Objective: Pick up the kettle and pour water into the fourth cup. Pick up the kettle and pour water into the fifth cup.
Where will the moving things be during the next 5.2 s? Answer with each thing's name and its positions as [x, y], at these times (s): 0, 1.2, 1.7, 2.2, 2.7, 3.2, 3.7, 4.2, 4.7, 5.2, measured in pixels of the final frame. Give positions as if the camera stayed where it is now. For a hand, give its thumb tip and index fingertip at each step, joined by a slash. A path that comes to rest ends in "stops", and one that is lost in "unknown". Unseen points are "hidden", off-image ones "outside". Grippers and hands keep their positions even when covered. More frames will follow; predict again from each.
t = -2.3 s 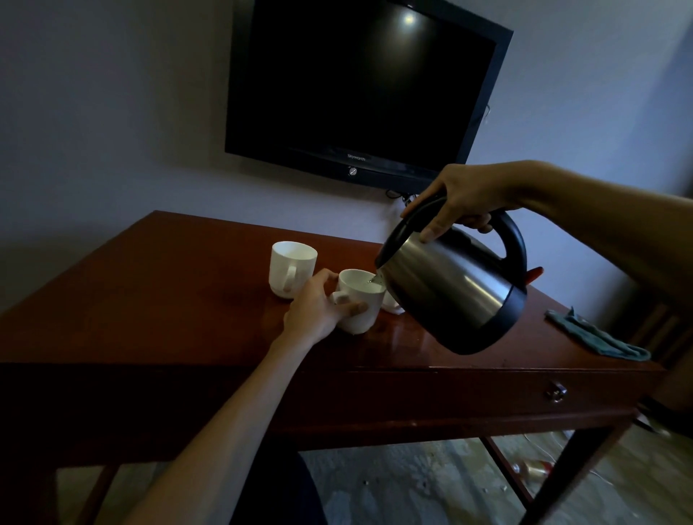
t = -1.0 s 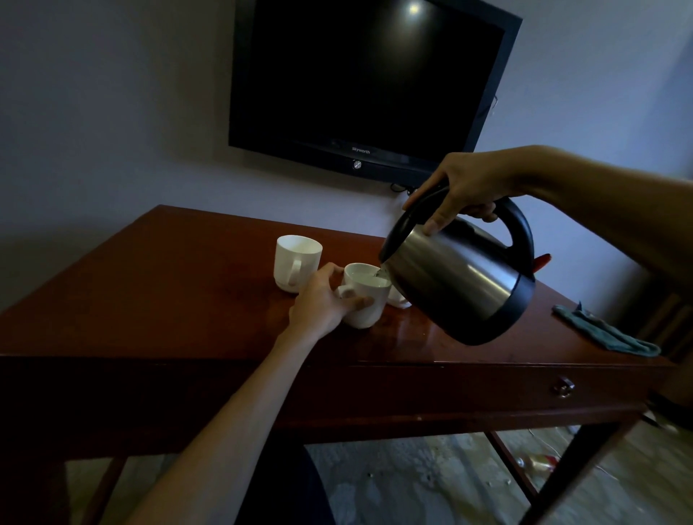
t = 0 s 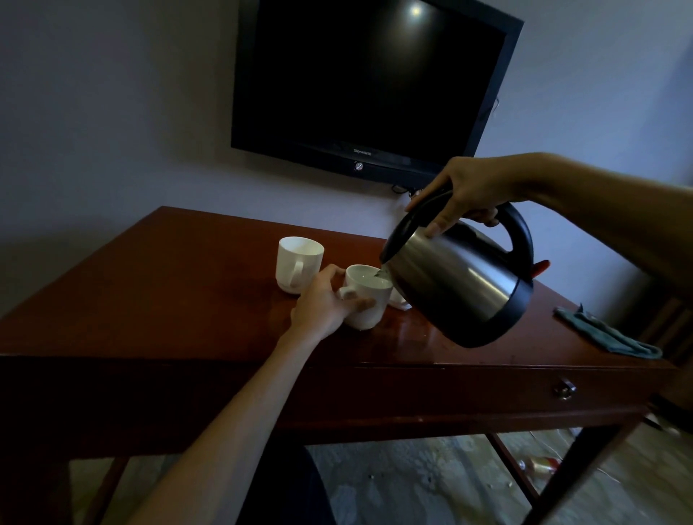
stainless steel kettle with black handle: [459, 273] [475, 311] [479, 314] [484, 314] [483, 313] [469, 306] [446, 298] [444, 284] [443, 279] [441, 275]
white ceramic mug: [366, 296] [366, 288] [364, 272] stops
white ceramic mug: [299, 264] [299, 264] [299, 264] [299, 264] [302, 269] [332, 301] [337, 303] stops
left hand: [375, 299]/[350, 278] [384, 290]/[350, 275] [388, 276]/[346, 263] [322, 252]/[270, 231] [324, 273]/[288, 262] [343, 305]/[312, 277] [347, 310]/[315, 277] [356, 308]/[319, 279] [355, 308]/[326, 281] [355, 307]/[327, 280]
right hand: [428, 228]/[407, 211] [504, 284]/[508, 249] [510, 293]/[517, 251] [518, 294]/[518, 251] [519, 294]/[523, 250] [491, 272]/[479, 234] [437, 251]/[415, 220] [426, 241]/[396, 213] [417, 232]/[388, 209] [413, 230]/[384, 208]

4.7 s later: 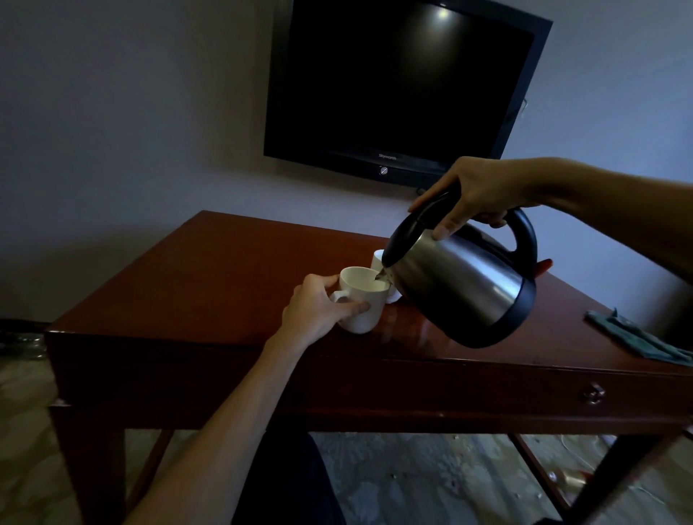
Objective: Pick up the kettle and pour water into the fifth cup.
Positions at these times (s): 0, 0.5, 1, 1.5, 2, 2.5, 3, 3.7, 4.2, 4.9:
stainless steel kettle with black handle: [461, 275] [460, 272] [458, 268] [459, 269] [457, 267] [457, 267] [457, 266] [457, 265] stops
right hand: [436, 231]/[409, 210] [433, 229]/[406, 209] [427, 227]/[401, 206] [428, 225]/[404, 205] [424, 225]/[400, 204] [425, 225]/[398, 204] [423, 226]/[397, 204] [422, 225]/[395, 204] [423, 224]/[396, 204] [417, 222]/[389, 203]

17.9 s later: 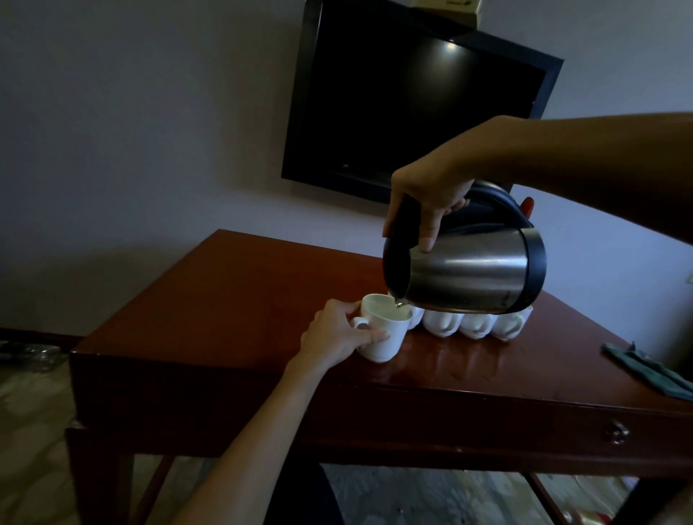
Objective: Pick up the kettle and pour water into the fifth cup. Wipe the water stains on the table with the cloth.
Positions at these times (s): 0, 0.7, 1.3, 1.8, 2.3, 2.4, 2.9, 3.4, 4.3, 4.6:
stainless steel kettle with black handle: [463, 258] [458, 300] [485, 331] [524, 346] [571, 335] [591, 333] [599, 326] [576, 316] stops
white ceramic mug: [383, 327] [379, 326] [376, 311] [369, 296] stops
teal cloth: [652, 371] [652, 371] [652, 371] [652, 371] [652, 371] [652, 371] [652, 371] [652, 371] [657, 379] [619, 381]
left hand: [392, 330]/[361, 300] [394, 329]/[364, 305] [402, 317]/[362, 305] [397, 303]/[355, 291] [437, 300]/[417, 273] [478, 318]/[478, 302] [595, 363]/[592, 343] [665, 390]/[661, 372] [680, 404]/[654, 390] [630, 397]/[612, 387]
right hand: [426, 243]/[391, 231] [485, 255]/[471, 222] [553, 310]/[563, 279] [586, 331]/[618, 301] [632, 315]/[655, 290] [649, 310]/[673, 288] [633, 302]/[656, 290] [675, 305]/[675, 301] [674, 402]/[658, 382] [633, 400]/[616, 382]

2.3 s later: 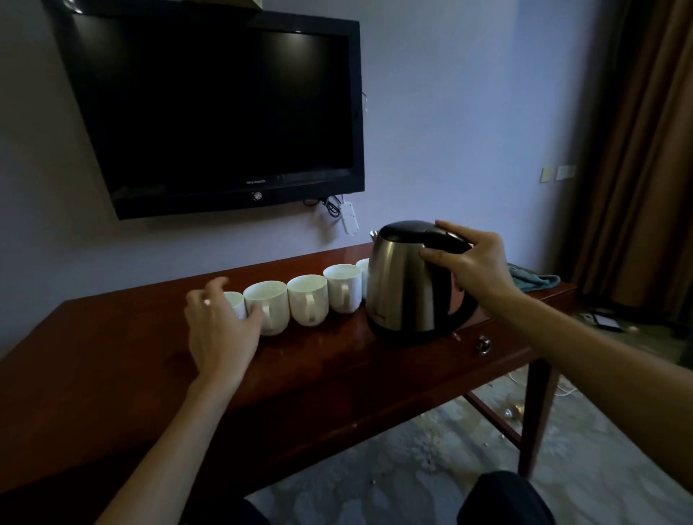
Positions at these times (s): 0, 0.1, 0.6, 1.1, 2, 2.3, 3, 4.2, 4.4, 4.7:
stainless steel kettle with black handle: [414, 280] [429, 272] [450, 257] [436, 254] stops
teal cloth: [531, 279] [531, 279] [531, 279] [531, 279] [501, 284] [469, 299] [384, 316] [180, 395] [149, 397] [118, 393]
left hand: [267, 303]/[241, 284] [310, 305]/[308, 290] [436, 298]/[434, 279] [499, 295]/[497, 279] [517, 299]/[503, 294] [477, 312]/[468, 307] [389, 332]/[383, 322] [168, 421]/[178, 402] [133, 425]/[151, 406] [101, 428]/[121, 401]
right hand: [426, 253]/[441, 222] [439, 243]/[456, 215] [453, 232]/[469, 214] [489, 220]/[494, 215] [515, 298]/[504, 286] [480, 313]/[469, 302] [392, 331]/[384, 317] [177, 422]/[173, 402] [148, 423]/[144, 401] [112, 426]/[116, 399]

